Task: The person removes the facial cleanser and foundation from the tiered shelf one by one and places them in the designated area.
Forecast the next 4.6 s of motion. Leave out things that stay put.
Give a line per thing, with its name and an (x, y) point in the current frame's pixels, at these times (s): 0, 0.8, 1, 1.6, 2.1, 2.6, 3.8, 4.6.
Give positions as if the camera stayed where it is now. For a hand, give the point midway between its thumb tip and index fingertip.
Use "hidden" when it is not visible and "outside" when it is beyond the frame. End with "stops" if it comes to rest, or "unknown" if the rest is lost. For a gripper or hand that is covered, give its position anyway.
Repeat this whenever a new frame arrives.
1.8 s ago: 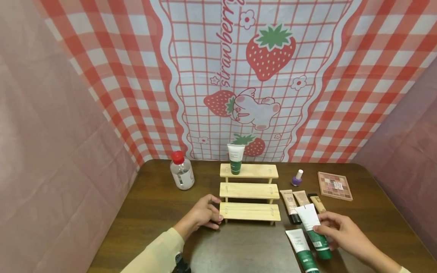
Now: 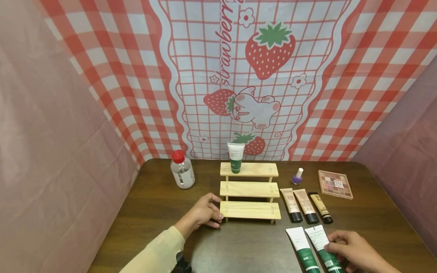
white and green facial cleanser tube: (236, 157) (236, 157) (236, 157) (236, 157) (236, 157) (236, 157) (235, 157) (270, 169)
right hand: (325, 246) (325, 235) (315, 212) (259, 167) (246, 159) (241, 156) (237, 158) (272, 167)

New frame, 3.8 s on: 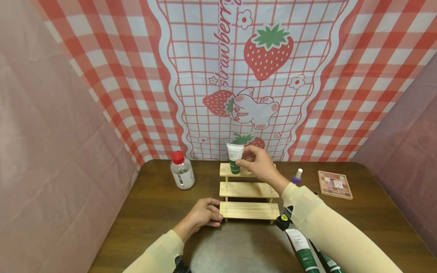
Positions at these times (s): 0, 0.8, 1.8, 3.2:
white and green facial cleanser tube: (235, 158) (270, 169) (336, 230) (346, 251)
right hand: (237, 159) (271, 167) (338, 222) (345, 241)

